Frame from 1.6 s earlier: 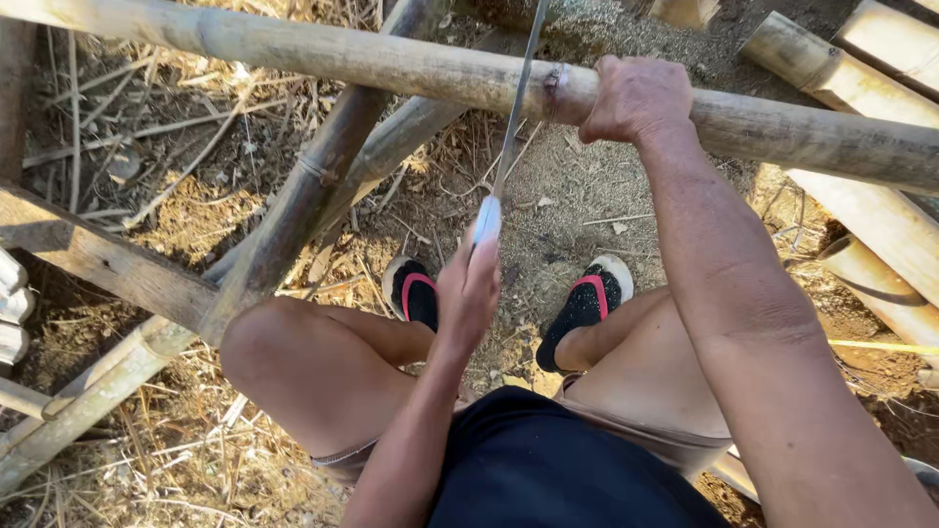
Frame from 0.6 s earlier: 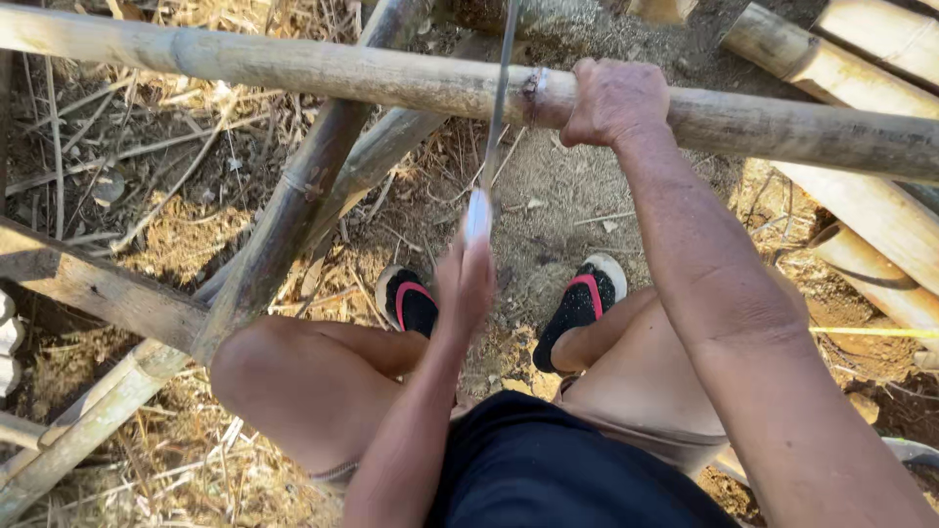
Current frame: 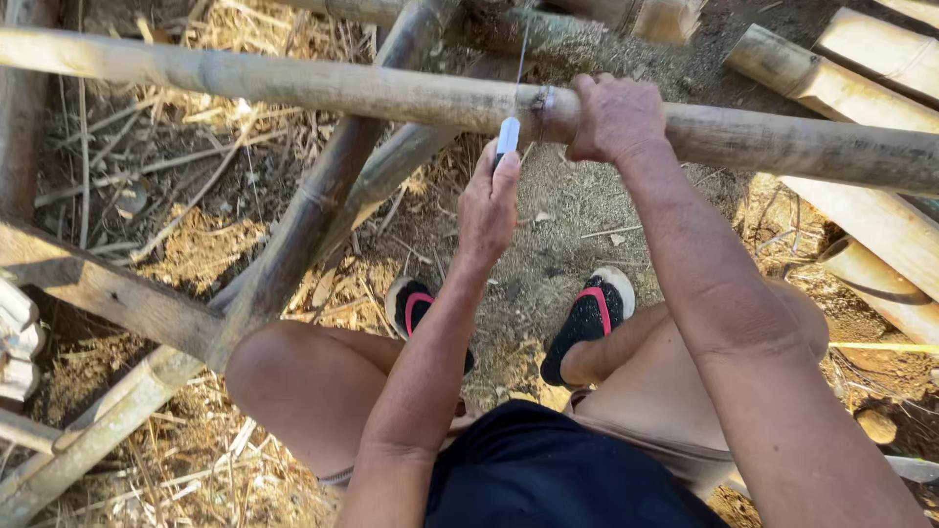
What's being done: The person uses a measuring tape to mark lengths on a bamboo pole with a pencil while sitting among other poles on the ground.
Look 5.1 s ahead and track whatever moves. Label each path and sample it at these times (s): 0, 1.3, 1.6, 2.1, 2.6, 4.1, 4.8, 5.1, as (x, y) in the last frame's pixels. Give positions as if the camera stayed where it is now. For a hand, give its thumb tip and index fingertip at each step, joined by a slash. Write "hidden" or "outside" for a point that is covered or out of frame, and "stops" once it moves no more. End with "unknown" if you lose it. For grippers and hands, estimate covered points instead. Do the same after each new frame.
hand saw with white and black handle: (514, 106) (496, 181) (491, 167) (503, 124) (492, 229) (491, 164) (497, 126) (479, 217)
left hand: (506, 152)/(507, 131) (489, 274)/(476, 242) (481, 244)/(478, 219) (493, 187)/(500, 187) (477, 348)/(462, 309) (484, 259)/(472, 229) (499, 183)/(488, 167) (463, 337)/(453, 303)
right hand: (574, 154)/(589, 93) (576, 154)/(594, 107) stops

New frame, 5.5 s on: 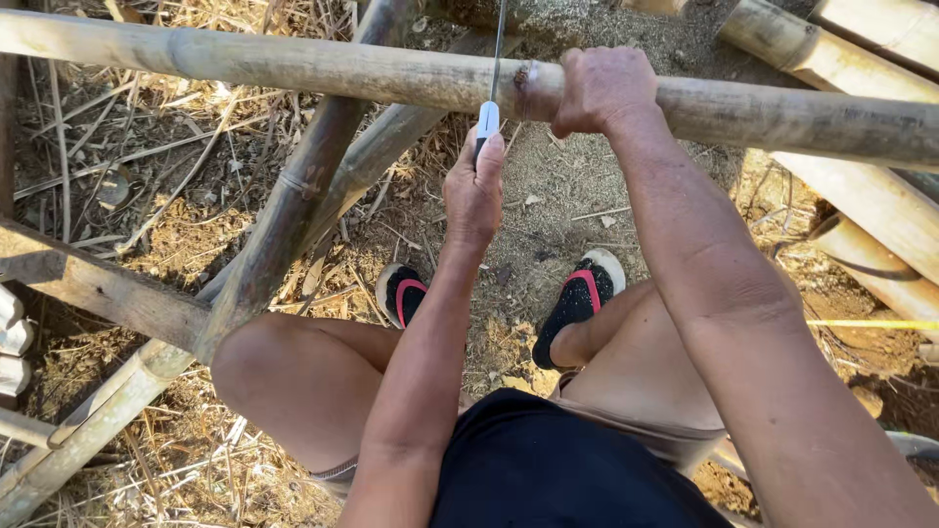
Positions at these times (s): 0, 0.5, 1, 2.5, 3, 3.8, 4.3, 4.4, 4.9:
hand saw with white and black handle: (493, 91) (483, 190) (471, 235) (474, 216) (494, 99) (498, 105) (472, 230) (485, 170) (474, 223)
left hand: (495, 155)/(494, 151) (473, 302)/(457, 267) (456, 344)/(449, 309) (459, 325)/(451, 297) (492, 157)/(480, 130) (493, 167)/(492, 152) (453, 353)/(451, 318) (474, 280)/(469, 252) (460, 345)/(450, 308)
right hand: (564, 135)/(585, 91) (564, 140)/(586, 98) (564, 138)/(583, 92) (572, 145)/(590, 100) (564, 144)/(583, 102) (569, 141)/(583, 100) (564, 149)/(583, 108) (564, 149)/(583, 110) (563, 140)/(580, 98)

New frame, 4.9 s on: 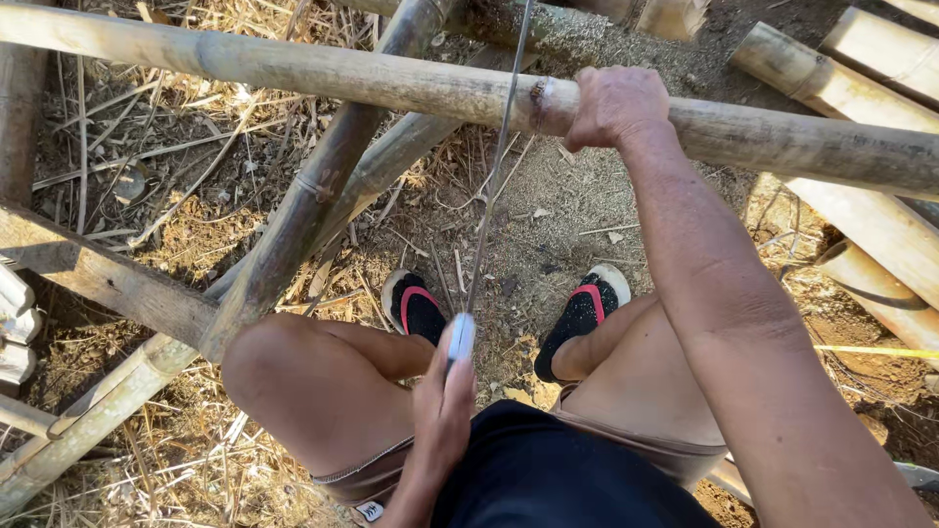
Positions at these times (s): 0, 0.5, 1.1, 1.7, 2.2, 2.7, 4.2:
hand saw with white and black handle: (484, 227) (501, 118) (508, 95) (502, 141) (487, 222) (518, 122) (508, 122)
left hand: (467, 346)/(458, 309) (493, 189)/(494, 178) (500, 153)/(505, 144) (490, 228)/(484, 212) (472, 332)/(459, 294) (512, 192)/(501, 164) (498, 188)/(504, 181)
right hand: (574, 149)/(592, 108) (573, 155)/(594, 107) (572, 152)/(593, 106) (569, 156)/(593, 109) (579, 150)/(599, 107) (602, 156)/(617, 104) (613, 158)/(629, 111)

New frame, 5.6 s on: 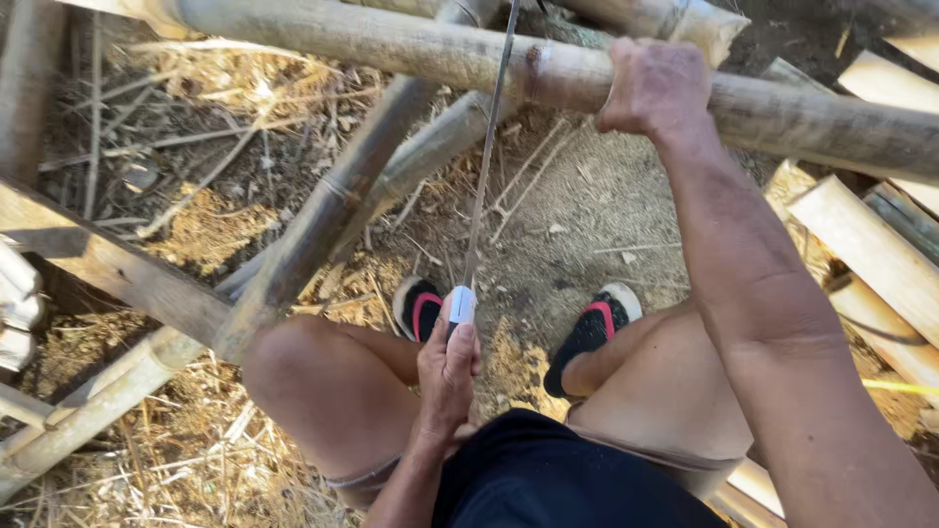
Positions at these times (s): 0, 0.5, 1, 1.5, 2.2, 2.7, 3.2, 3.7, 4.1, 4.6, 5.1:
hand saw with white and black handle: (478, 208) (503, 192) (502, 199) (527, 94) (529, 112) (494, 232) (523, 101) (524, 118) (515, 154) (522, 96) (519, 114)
left hand: (469, 330)/(462, 295) (480, 313)/(471, 284) (483, 333)/(472, 298) (516, 154)/(505, 135) (523, 192)/(502, 164) (476, 346)/(465, 309) (509, 177)/(501, 156) (511, 199)/(498, 178) (493, 257)/(480, 228) (518, 162)/(504, 135) (501, 186)/(503, 172)

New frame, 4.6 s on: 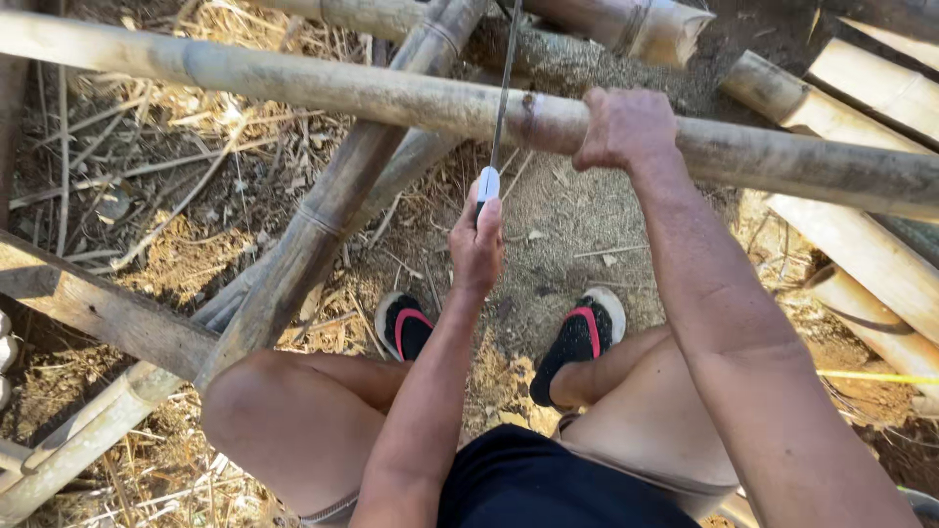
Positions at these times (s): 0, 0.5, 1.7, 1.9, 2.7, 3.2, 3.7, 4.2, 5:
hand saw with white and black handle: (497, 135) (494, 155) (504, 147) (494, 168) (485, 229) (499, 159) (503, 164) (479, 235) (501, 146)
left hand: (497, 199)/(483, 171) (479, 224)/(482, 208) (498, 207)/(484, 184) (481, 249)/(475, 223) (463, 338)/(456, 303) (494, 233)/(480, 212) (492, 237)/(477, 213) (461, 341)/(452, 311) (498, 195)/(501, 188)

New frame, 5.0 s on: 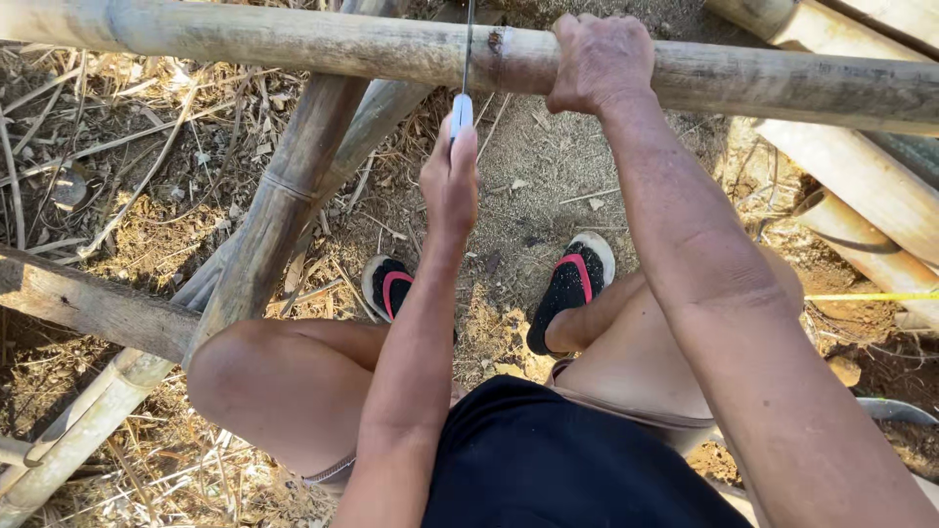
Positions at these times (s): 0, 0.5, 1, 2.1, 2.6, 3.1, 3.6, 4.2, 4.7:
hand saw with white and black handle: (465, 84) (440, 208) (468, 79) (477, 51) (454, 152) (465, 87) (446, 221) (448, 197) (460, 91)
left hand: (466, 138)/(471, 132) (428, 325)/(423, 293) (469, 120)/(464, 98) (469, 93)/(459, 76) (443, 248)/(435, 222) (463, 140)/(463, 130) (432, 344)/(426, 312) (433, 315)/(429, 284) (455, 156)/(447, 137)

